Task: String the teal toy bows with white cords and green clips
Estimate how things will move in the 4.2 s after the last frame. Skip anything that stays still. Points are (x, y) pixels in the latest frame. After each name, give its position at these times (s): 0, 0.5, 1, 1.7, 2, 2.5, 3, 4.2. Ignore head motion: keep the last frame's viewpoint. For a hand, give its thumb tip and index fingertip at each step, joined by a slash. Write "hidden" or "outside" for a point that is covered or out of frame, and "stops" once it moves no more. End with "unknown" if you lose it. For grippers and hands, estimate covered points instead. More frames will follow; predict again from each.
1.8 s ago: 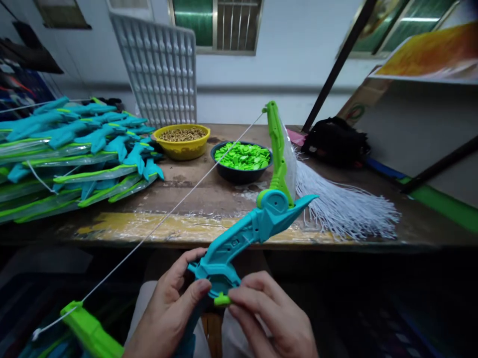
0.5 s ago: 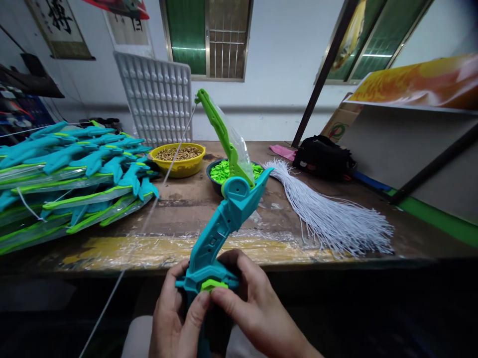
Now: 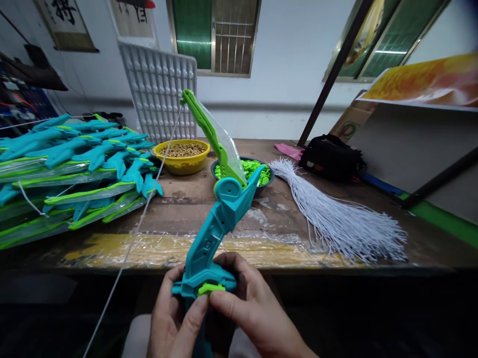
teal and green toy bow: (202, 281) (197, 277) (177, 250) (119, 254) (133, 268) (136, 285) hidden (212, 345)
green plastic clip: (211, 288) (205, 284) (180, 252) hidden hidden hidden hidden hidden
green plastic clip: hidden hidden hidden hidden hidden (220, 208) (198, 319) (216, 357)
left hand: (205, 284)/(186, 264) (201, 282)/(185, 266) (179, 251)/(178, 244) (131, 241)/(140, 252) (135, 253)/(165, 258) (132, 269)/(170, 282) unknown
right hand: (210, 297)/(213, 266) (206, 289)/(209, 270) (189, 252)/(183, 244) (239, 181)/(242, 178) (237, 178)/(240, 178) (224, 205)/(219, 208) (204, 304)/(193, 314) (215, 345)/(203, 304)

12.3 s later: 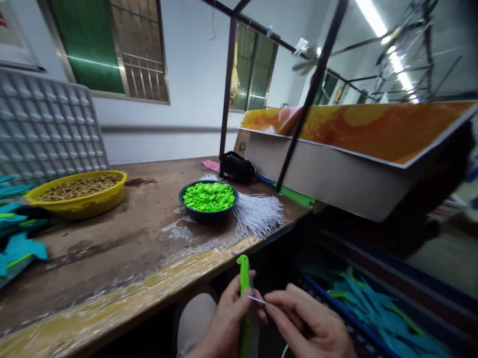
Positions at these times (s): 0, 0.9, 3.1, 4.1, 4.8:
teal and green toy bow: (246, 313) (259, 338) outside outside hidden
white cord: hidden (266, 290) outside outside hidden
left hand: (253, 288)/(255, 276) (263, 306)/(269, 289) outside outside unknown

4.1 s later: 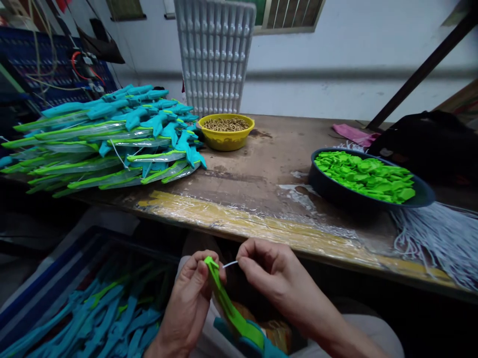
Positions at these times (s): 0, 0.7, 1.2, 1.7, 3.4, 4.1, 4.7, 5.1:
teal and green toy bow: (250, 336) (189, 315) (192, 303) (197, 298) hidden (241, 295) (240, 306) (239, 308)
white cord: (231, 264) (213, 306) (209, 300) (210, 299) outside (261, 285) (254, 271) (259, 293)
left hand: (206, 259)/(213, 260) (188, 294)/(193, 300) (188, 286)/(193, 289) (197, 283)/(198, 287) unknown
right hand: (235, 261)/(241, 273) (231, 302)/(237, 317) (225, 298)/(226, 308) (227, 295)/(228, 307) (240, 274)/(236, 267) (250, 261)/(256, 271) (262, 273)/(262, 291) (255, 268)/(259, 277)

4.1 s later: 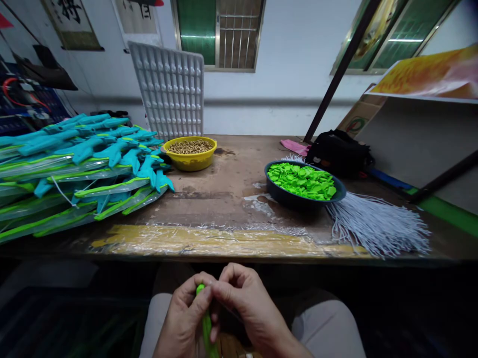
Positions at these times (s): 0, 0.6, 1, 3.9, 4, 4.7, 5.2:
teal and green toy bow: (207, 323) (205, 337) (205, 339) outside outside (277, 339) (276, 273)
white cord: (224, 306) (216, 293) (223, 316) (240, 300) (227, 302) (230, 285) (233, 226)
green plastic clip: hidden hidden hidden hidden hidden (297, 321) (310, 313)
left hand: (213, 285)/(216, 297) (214, 286)/(216, 305) (215, 287)/(216, 304) (169, 313)/(165, 297) (210, 337)/(210, 318) (282, 340)/(273, 330) (281, 278)/(269, 254)
right hand: (211, 284)/(222, 292) (222, 293)/(223, 312) (219, 289)/(223, 297) unknown

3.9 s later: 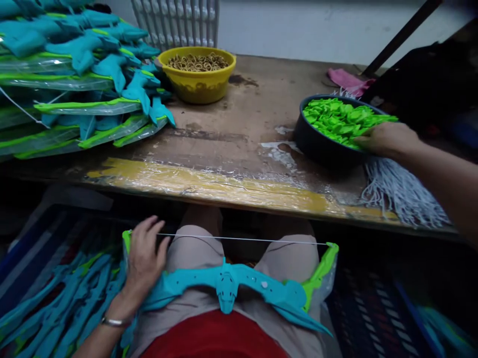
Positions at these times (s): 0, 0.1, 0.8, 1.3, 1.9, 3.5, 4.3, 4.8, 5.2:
teal and green toy bow: (226, 284) (223, 284) (278, 284) (299, 230) (300, 223) (195, 176) (208, 194) (190, 208) (197, 222)
white cord: (239, 239) (226, 239) (234, 231) (250, 166) (243, 167) (240, 133) (265, 198) (259, 214) (289, 210)
green plastic clip: hidden hidden (317, 283) (348, 285) (337, 242) hidden hidden hidden hidden
left hand: (172, 240)/(168, 228) (208, 262)/(210, 248) (287, 288)/(274, 273) (311, 238)/(291, 207) (328, 244)/(289, 206) (204, 179)/(221, 173) (193, 188)/(230, 206) (183, 201)/(220, 227) (187, 227)/(225, 244)

